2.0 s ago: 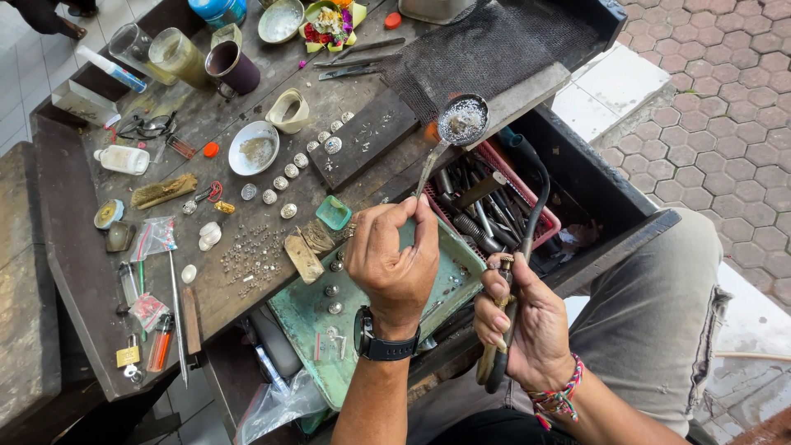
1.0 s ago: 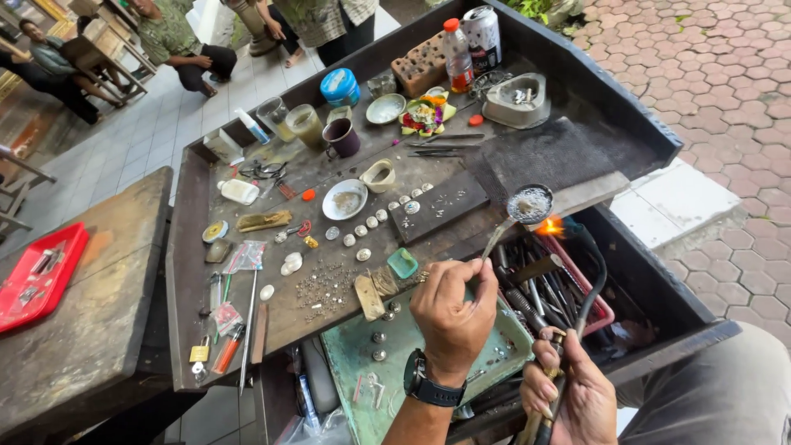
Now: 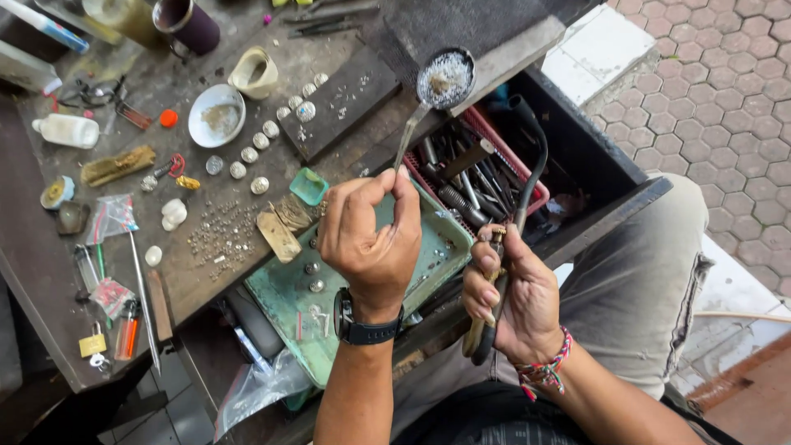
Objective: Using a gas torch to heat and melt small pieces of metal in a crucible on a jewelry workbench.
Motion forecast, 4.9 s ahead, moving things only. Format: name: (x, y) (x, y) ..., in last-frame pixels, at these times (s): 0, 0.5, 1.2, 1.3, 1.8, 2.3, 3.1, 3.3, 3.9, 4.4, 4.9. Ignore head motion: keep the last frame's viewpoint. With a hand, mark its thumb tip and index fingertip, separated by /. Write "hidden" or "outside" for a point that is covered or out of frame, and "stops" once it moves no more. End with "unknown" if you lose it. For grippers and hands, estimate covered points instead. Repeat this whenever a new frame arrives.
metal spoon crucible with white granules: (442, 83) (441, 83) (435, 76) stops

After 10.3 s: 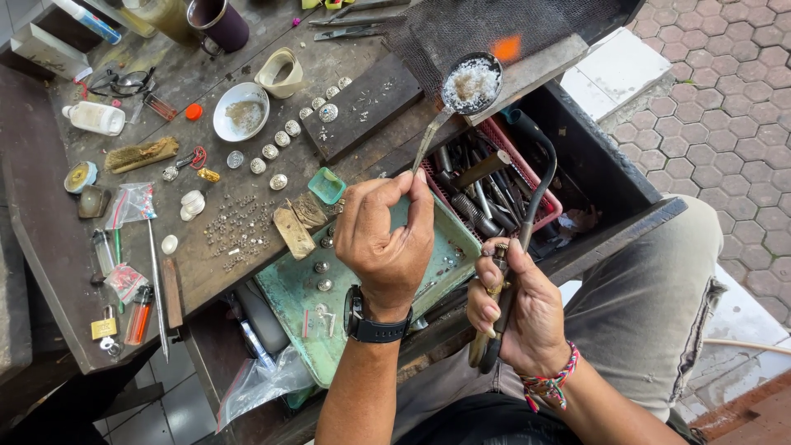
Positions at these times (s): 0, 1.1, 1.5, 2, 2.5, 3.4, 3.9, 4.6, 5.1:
metal spoon crucible with white granules: (468, 88) (466, 86) (466, 85) (442, 78) (445, 80) (451, 83) (450, 82) (457, 85) (458, 86)
left hand: (413, 170)/(411, 182) (409, 168)/(408, 180) (409, 167)/(408, 180) (391, 164)/(390, 177) (394, 165)/(391, 176) (397, 165)/(394, 175) (398, 165)/(394, 176) (400, 165)/(401, 176) (402, 165)/(401, 177)

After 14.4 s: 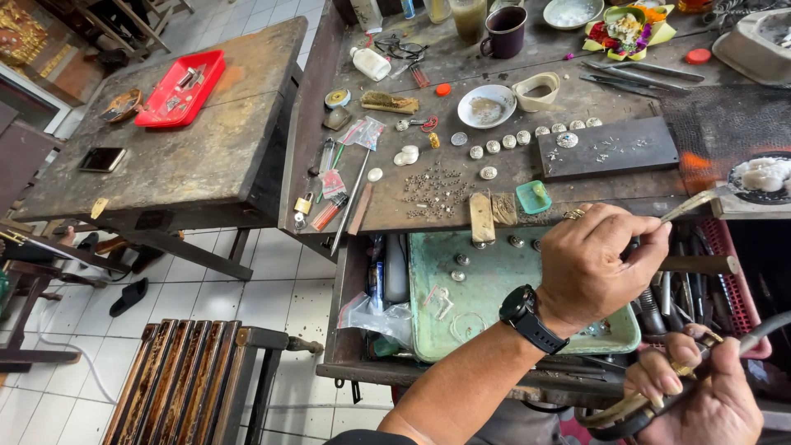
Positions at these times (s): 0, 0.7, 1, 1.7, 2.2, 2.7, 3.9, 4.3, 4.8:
metal spoon crucible with white granules: (756, 180) (773, 175) (788, 177) (790, 174) (788, 169) (785, 168) stops
left hand: (663, 221)/(650, 228) (668, 221)/(659, 227) (677, 218)/(671, 223) (677, 215)/(671, 223) (673, 214)/(668, 221) stops

